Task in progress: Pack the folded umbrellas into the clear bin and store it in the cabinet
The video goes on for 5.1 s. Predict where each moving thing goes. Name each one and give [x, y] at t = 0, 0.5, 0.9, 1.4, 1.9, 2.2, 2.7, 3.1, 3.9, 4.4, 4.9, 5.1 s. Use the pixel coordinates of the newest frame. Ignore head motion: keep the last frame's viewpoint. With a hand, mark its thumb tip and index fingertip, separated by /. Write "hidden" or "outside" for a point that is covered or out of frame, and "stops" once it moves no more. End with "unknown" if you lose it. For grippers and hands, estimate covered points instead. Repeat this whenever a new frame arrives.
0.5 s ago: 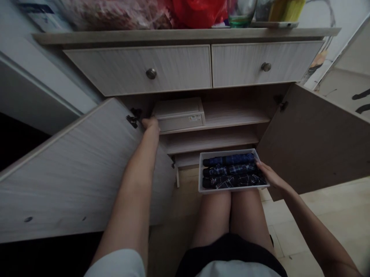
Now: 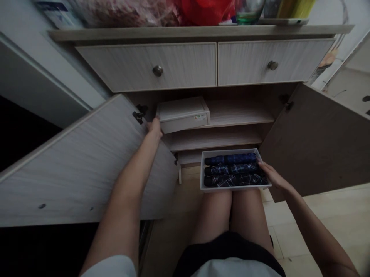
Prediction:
clear plastic bin: [234, 169] [249, 159] [261, 150] [256, 150] [253, 152] [252, 152] [251, 152] [252, 155] hidden hidden hidden hidden
white box drawer housing: [182, 117] [181, 122] [185, 147] [186, 150] [190, 151] [194, 153] [207, 152] [216, 153] [214, 121] [213, 115] [213, 114] [213, 112]
blue plaid folded umbrella: [231, 158] [248, 148] [262, 138] [256, 140] [250, 141] [249, 141] [250, 140] hidden hidden hidden hidden hidden
navy plaid folded umbrella: [232, 168] [247, 157] [260, 147] [255, 149] [252, 149] [251, 150] [251, 150] hidden hidden hidden hidden hidden
black plaid folded umbrella: [235, 180] [248, 167] [259, 156] [254, 157] [254, 158] [253, 160] [253, 159] hidden hidden hidden hidden hidden

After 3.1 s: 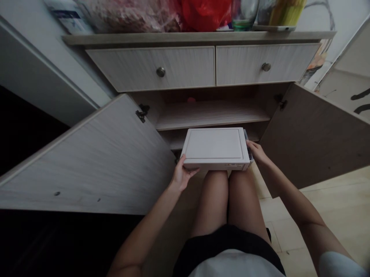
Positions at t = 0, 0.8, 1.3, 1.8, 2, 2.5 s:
white box drawer housing: [215, 148] [213, 119] [212, 114] [212, 113] [212, 111] [211, 108]
left hand: [185, 155]/[189, 153] [197, 127]/[193, 126] [198, 121]/[195, 124] [199, 120]/[191, 117] [203, 122]/[200, 115] [201, 114]/[204, 113]
right hand: [246, 140]/[242, 144] [235, 114]/[234, 117] [230, 107]/[230, 110] [235, 100]/[235, 97] [221, 115]/[219, 113] [220, 112]/[218, 112]

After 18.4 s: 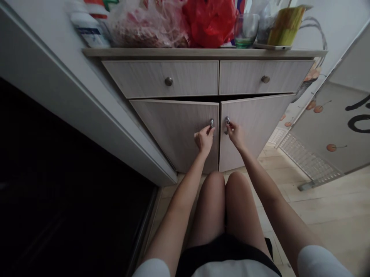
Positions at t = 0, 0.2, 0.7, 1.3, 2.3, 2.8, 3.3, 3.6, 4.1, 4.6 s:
left hand: [213, 128]/[212, 126] [214, 125]/[213, 123] [214, 120]/[213, 120] [215, 120]/[213, 118] unknown
right hand: [226, 124]/[225, 123] [224, 121]/[223, 121] [223, 118]/[222, 118] [221, 117]/[222, 117] [238, 112]/[229, 133] [235, 119]/[228, 134] [234, 118]/[229, 132] [224, 116]/[223, 118] [222, 119]/[222, 120] [233, 131]/[233, 132]

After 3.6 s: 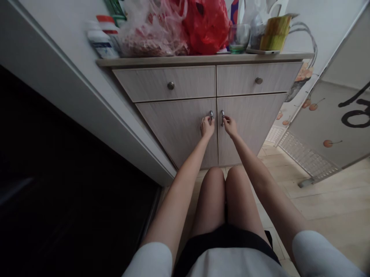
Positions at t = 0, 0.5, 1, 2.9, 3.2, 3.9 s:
light wood cabinet door: [182, 131] [183, 132] [183, 139] [123, 163] [120, 162] [120, 162]
light wood cabinet door: [247, 127] [248, 128] [251, 131] [306, 143] stops
left hand: [213, 120]/[212, 118] [213, 123]/[213, 123] [210, 134]/[210, 134] [85, 203]/[89, 197] unknown
right hand: [222, 116]/[221, 118] [220, 119]/[221, 120] [230, 129]/[231, 130] [354, 159]/[347, 155] unknown

